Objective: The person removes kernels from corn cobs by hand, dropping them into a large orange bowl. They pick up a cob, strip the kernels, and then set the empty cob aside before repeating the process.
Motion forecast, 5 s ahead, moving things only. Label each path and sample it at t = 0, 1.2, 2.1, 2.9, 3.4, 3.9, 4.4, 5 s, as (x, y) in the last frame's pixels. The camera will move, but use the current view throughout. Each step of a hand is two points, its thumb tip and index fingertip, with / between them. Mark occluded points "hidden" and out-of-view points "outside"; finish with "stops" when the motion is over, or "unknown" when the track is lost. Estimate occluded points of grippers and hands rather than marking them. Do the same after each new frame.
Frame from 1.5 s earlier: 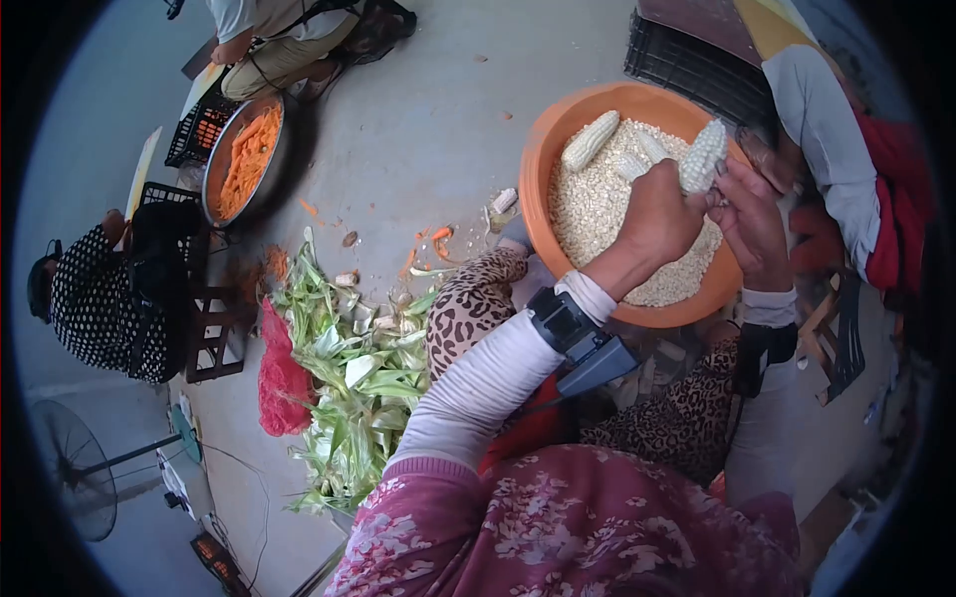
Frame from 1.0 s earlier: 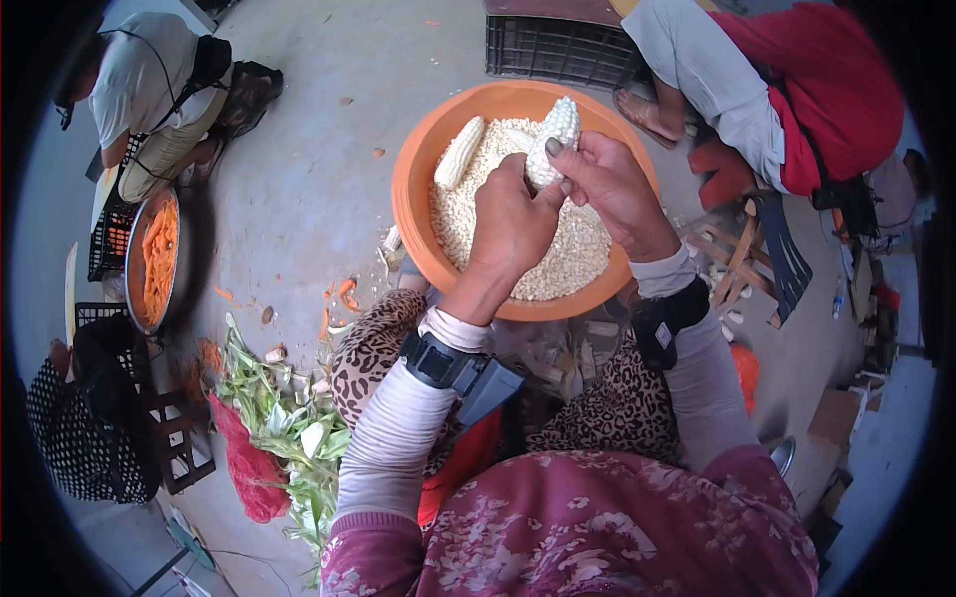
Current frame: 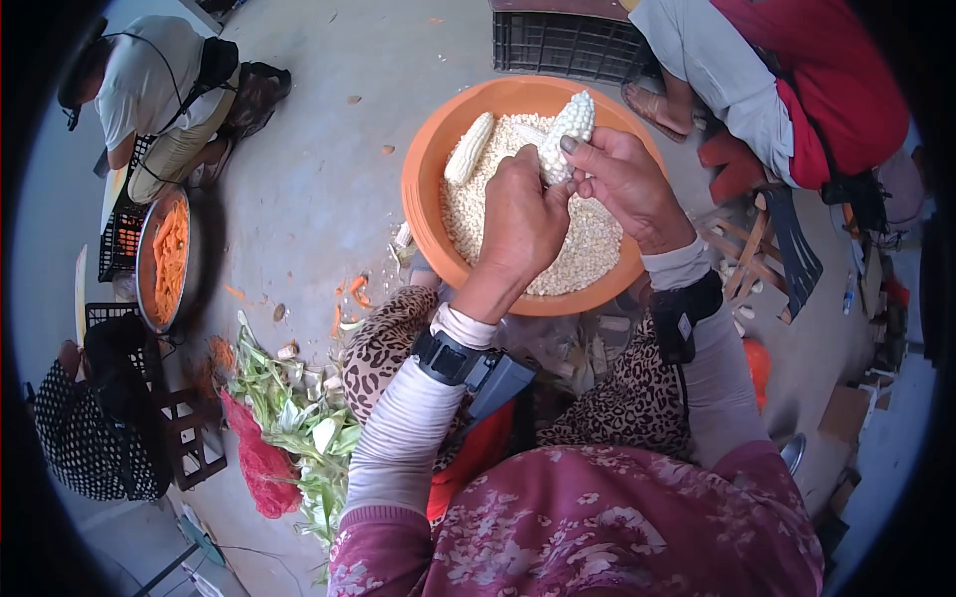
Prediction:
partly shelled white corn cob: (566, 137) (564, 133) (573, 132) (549, 117) (583, 126) (555, 148) stops
left hand: (564, 181)/(545, 177) (561, 178)/(546, 167) (569, 182)/(548, 168) (548, 149)/(564, 149) (557, 175)/(534, 142) (543, 138)/(554, 139) (546, 141)/(557, 142) (536, 125)/(564, 132)
right hand: (569, 143)/(559, 149) (559, 157)/(549, 153) (572, 135)/(561, 153) (587, 142)/(566, 128) (582, 144)/(561, 131) (564, 168)/(536, 153) (551, 180)/(535, 166) (565, 167)/(532, 150)

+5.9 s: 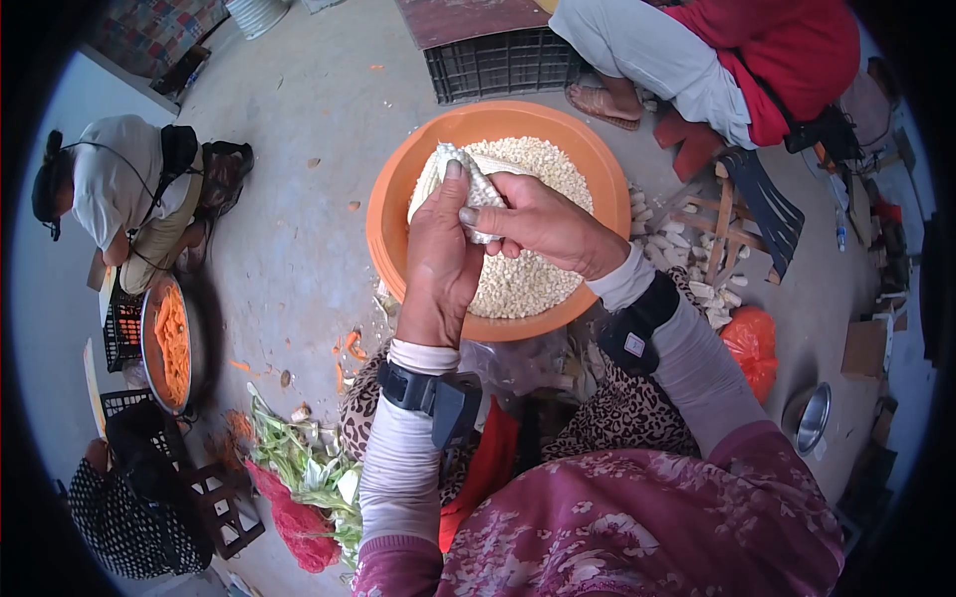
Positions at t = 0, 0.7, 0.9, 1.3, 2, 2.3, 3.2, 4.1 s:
partly shelled white corn cob: (475, 193) (490, 187) (486, 190) (491, 183) (480, 140) (478, 143) (481, 133) (487, 132)
left hand: (444, 167)/(485, 176) (461, 169)/(494, 172) (449, 162)/(483, 165) (470, 163)/(490, 185) (448, 116)/(477, 127) (474, 129)/(486, 133) (471, 116)/(492, 117) (474, 110)/(486, 108)
right hand: (472, 216)/(468, 212) (494, 202)/(483, 208) (490, 208)/(479, 207) (493, 202)/(480, 200) (475, 162)/(474, 153) (486, 168)/(482, 151) (483, 148)/(467, 143) (492, 145)/(467, 130)

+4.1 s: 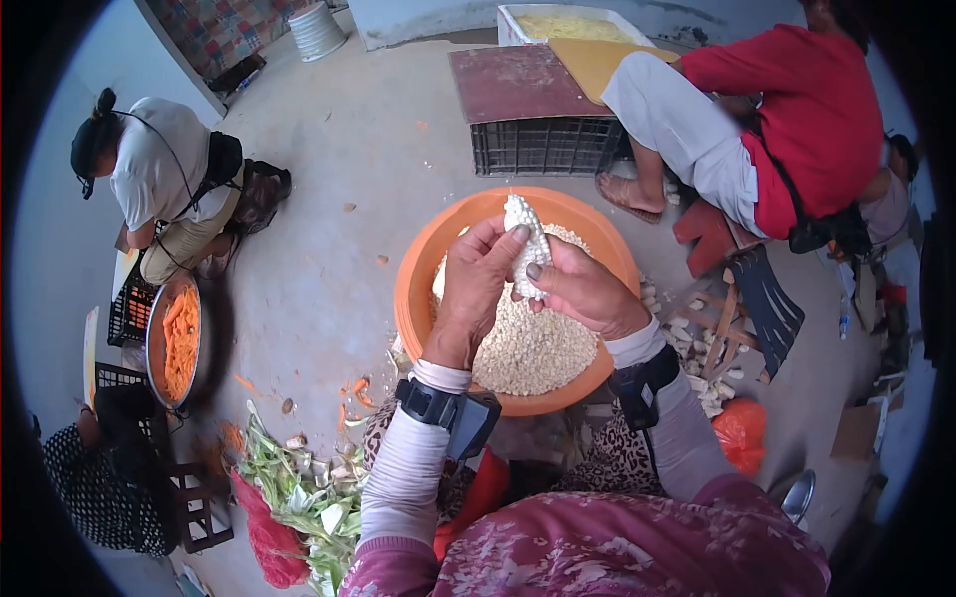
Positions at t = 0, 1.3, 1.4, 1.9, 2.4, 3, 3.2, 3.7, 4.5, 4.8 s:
partly shelled white corn cob: (527, 248) (534, 241) (532, 242) (536, 253) (539, 255) (537, 252) (541, 255) (546, 255) (539, 267) (538, 267)
left hand: (520, 227)/(529, 224) (520, 231)/(536, 214) (521, 231)/(540, 215) (527, 235)/(541, 227) (528, 233)/(544, 227) (525, 224)/(549, 235) (532, 231)/(554, 233) (535, 240)/(556, 228) (525, 253)/(542, 241) (531, 268)/(547, 243)
right hand: (531, 264)/(510, 241) (529, 268)/(520, 250) (528, 271)/(519, 253) (537, 275)/(521, 259) (538, 280)/(518, 256) (535, 276)/(521, 253) (537, 278)/(521, 252) (545, 276)/(529, 249) (536, 293)/(521, 255) (533, 293)/(520, 255)

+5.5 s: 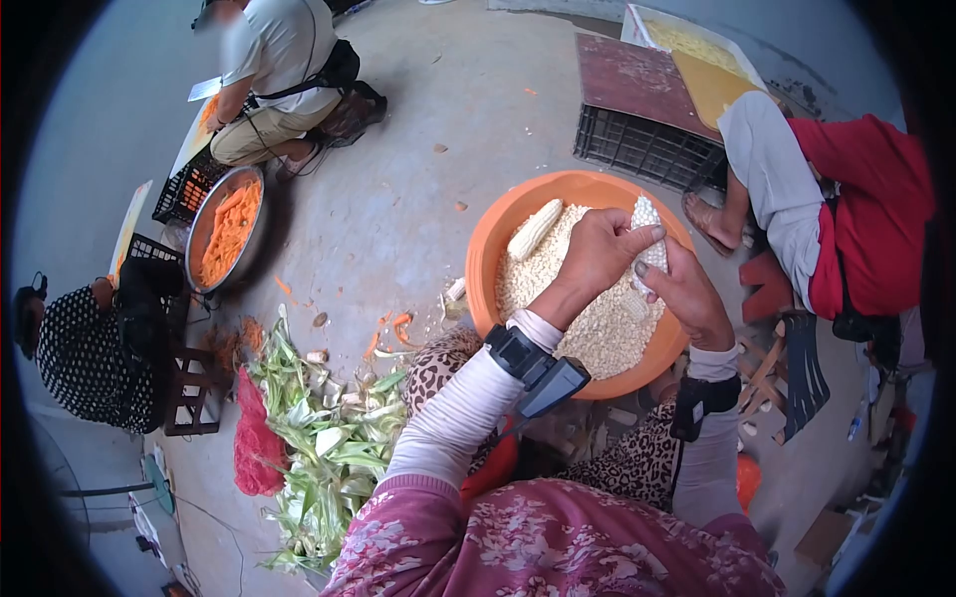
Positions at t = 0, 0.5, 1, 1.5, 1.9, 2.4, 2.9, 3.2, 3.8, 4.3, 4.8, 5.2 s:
left hand: (653, 231)/(647, 243) (652, 235)/(656, 239) (639, 238)/(646, 247) (628, 242)/(633, 247) (635, 232)/(648, 226) (638, 226)/(644, 222) (617, 242)/(634, 238) (620, 248)/(641, 231) (647, 232)/(649, 232) (638, 222)/(641, 231) (641, 231)/(648, 239) (633, 229)/(643, 227)
right hand: (640, 265)/(634, 240) (643, 267)/(634, 243) (634, 271)/(638, 248) (626, 271)/(639, 254) (642, 264)/(645, 240) (641, 262)/(642, 237) (626, 279)/(640, 252) (631, 271)/(637, 240) (640, 267)/(636, 246) stops

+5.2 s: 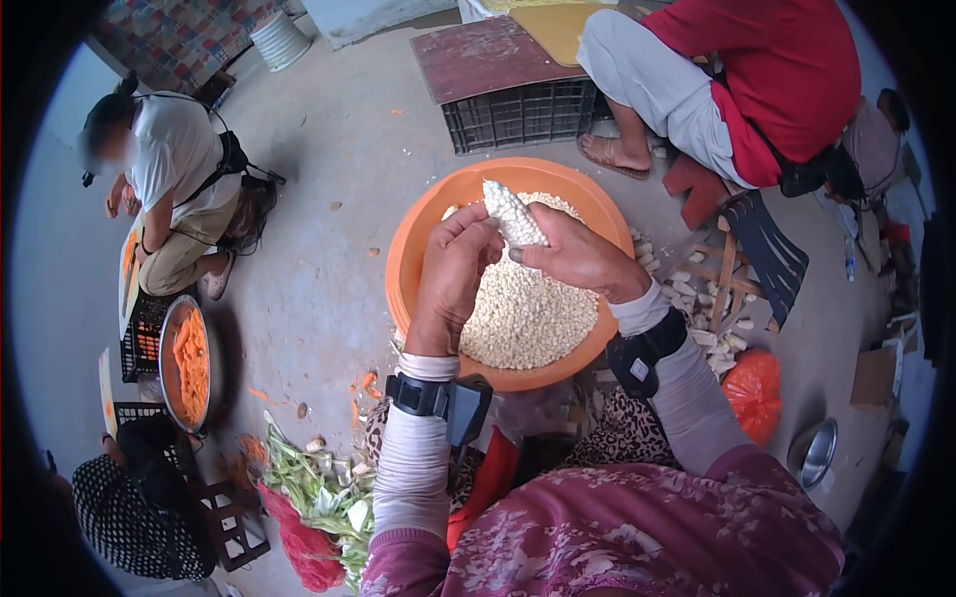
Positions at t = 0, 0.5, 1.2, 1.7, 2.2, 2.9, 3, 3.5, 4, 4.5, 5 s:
partly shelled white corn cob: (515, 221) (516, 237) (517, 233) (512, 236) (516, 227) (507, 236) (507, 233) (511, 229) (502, 240) (509, 233) (517, 245)
left hand: (492, 220)/(504, 211) (492, 220)/(500, 215) (499, 216)/(504, 219) (513, 220)/(508, 220) (494, 217)/(504, 213) (487, 242)/(503, 224) (486, 241)/(502, 227) (487, 220)/(497, 214) (481, 237)/(495, 238) (481, 239)/(494, 225) (491, 225)/(496, 223)
right hand: (518, 252)/(510, 227) (522, 270)/(499, 235) (523, 265)/(508, 229) (521, 270)/(504, 225) (521, 260)/(511, 229) (519, 268)/(517, 236) (517, 266)/(523, 237) (519, 261)/(530, 232) (518, 269)/(526, 243) (514, 265)/(516, 232) (528, 278)/(496, 244)

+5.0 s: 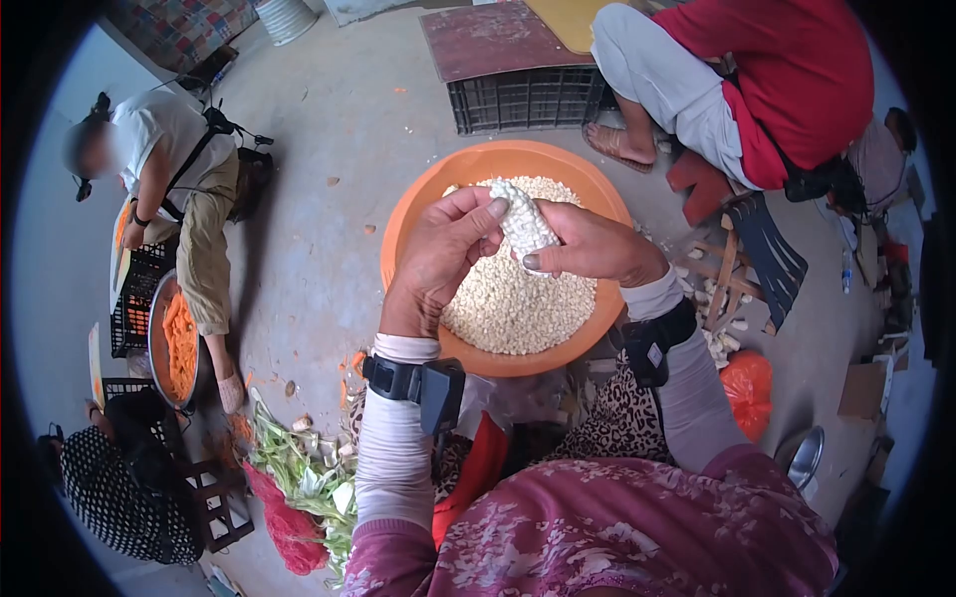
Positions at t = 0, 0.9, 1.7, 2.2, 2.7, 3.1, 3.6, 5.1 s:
left hand: (498, 203)/(503, 201) (525, 225)/(519, 206) (526, 225)/(522, 208) (505, 216)/(511, 201) (498, 215)/(508, 200) (535, 236)/(527, 209) (511, 214)/(514, 201) (517, 212)/(521, 212)
right hand: (534, 259)/(501, 224) (531, 259)/(512, 215) (527, 267)/(508, 224) (535, 257)/(520, 220) (537, 273)/(510, 238) (534, 270)/(522, 235) (532, 259)/(524, 219) (530, 250)/(529, 218)

